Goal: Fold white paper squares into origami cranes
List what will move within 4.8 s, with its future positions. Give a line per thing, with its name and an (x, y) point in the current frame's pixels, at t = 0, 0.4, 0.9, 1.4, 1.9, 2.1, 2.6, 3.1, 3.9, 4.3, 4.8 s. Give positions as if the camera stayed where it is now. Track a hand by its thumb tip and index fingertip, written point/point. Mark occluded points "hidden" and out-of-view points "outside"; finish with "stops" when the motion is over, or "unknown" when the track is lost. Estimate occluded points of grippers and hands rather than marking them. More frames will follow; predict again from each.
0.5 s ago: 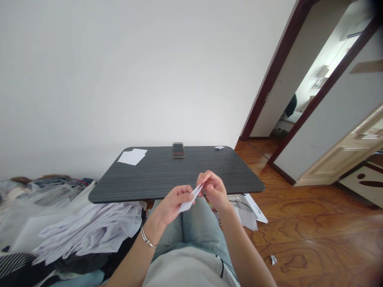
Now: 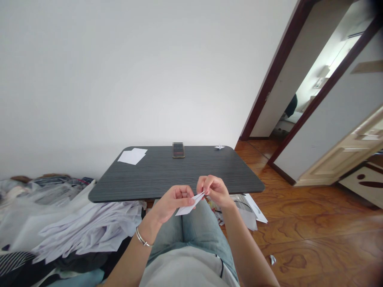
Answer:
folded white origami paper: (190, 205) (190, 204) (189, 197) (189, 194) (190, 194) (190, 194) (189, 196) (190, 191) stops
left hand: (197, 202)/(192, 201) (196, 201)/(191, 201) (196, 192)/(188, 195) (196, 188)/(189, 193) (196, 185)/(189, 193) (196, 186)/(188, 194) (197, 186)/(188, 193) (194, 185)/(191, 193) stops
right hand: (205, 192)/(206, 195) (207, 189)/(208, 191) (202, 182)/(200, 183) (196, 183)/(196, 190) (194, 183)/(194, 188) (194, 183)/(194, 189) (192, 183)/(194, 187) (195, 181)/(193, 182) (196, 184)/(198, 185) stops

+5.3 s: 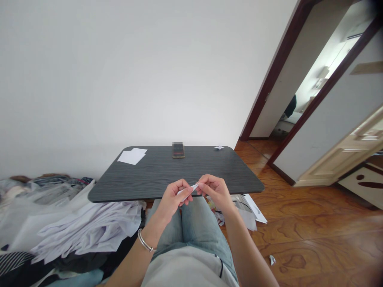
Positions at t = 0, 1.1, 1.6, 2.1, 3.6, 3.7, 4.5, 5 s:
left hand: (195, 187)/(190, 194) (193, 187)/(195, 187) (192, 184)/(189, 192) (192, 184)/(190, 192) (194, 187)/(190, 194) (194, 187)/(190, 194) (197, 187)/(194, 194) (199, 187)/(198, 192)
right hand: (198, 184)/(199, 189) (199, 177)/(196, 178) (195, 180)/(195, 184) (193, 182)/(195, 186) (198, 187)/(198, 184) (198, 186)/(198, 184) (201, 186)/(201, 188) (204, 187)/(203, 188)

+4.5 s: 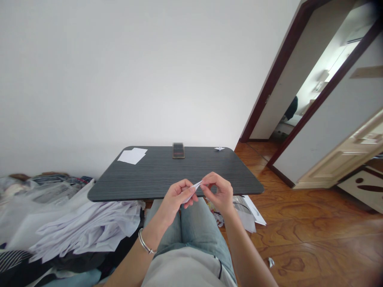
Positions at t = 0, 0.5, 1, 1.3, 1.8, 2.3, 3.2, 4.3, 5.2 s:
folded white origami paper: (193, 189) (193, 188) (194, 188) (196, 189) (196, 188) (196, 193) (196, 195) (196, 192) (198, 196)
left hand: (197, 187)/(194, 194) (200, 187)/(198, 192) (200, 187)/(200, 191) (201, 190)/(201, 191) (199, 187)/(200, 189) (197, 190)/(199, 194) (194, 191)/(198, 194) (195, 191)/(197, 193) (194, 194)/(199, 198)
right hand: (201, 186)/(201, 188) (204, 187)/(203, 189) (205, 188)/(204, 191) (205, 190)/(204, 193) (205, 190)/(200, 192) (206, 195)/(204, 194) (200, 194)/(201, 199) (198, 192)/(199, 198) (198, 196)/(200, 200)

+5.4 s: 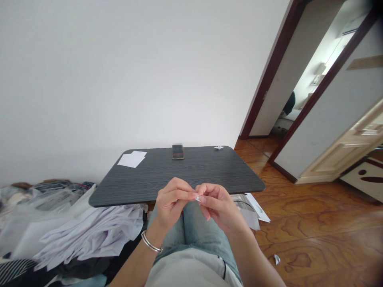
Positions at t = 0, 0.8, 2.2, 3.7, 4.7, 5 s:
right hand: (196, 198)/(199, 201) (197, 197)/(199, 203) (200, 192)/(200, 197) (207, 194)/(204, 200) stops

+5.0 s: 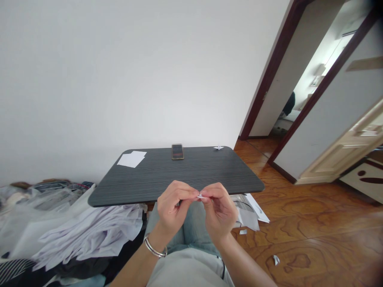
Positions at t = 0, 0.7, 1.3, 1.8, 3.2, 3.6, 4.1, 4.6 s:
folded white origami paper: (200, 197) (202, 200) (202, 197) (199, 193) (191, 188) (192, 187) (193, 187) (190, 184)
left hand: (193, 194)/(198, 198) (196, 197)/(201, 202) (197, 198)/(198, 198) (193, 194)/(193, 195) (193, 186)/(190, 188) (193, 186)/(190, 188) (193, 187)/(191, 189) (190, 184)/(188, 187)
right hand: (203, 195)/(201, 198) (206, 197)/(203, 201) (207, 195)/(203, 199) (209, 190)/(203, 194) (199, 181)/(198, 184) (200, 180)/(199, 186) (202, 179)/(200, 187) (197, 177)/(196, 182)

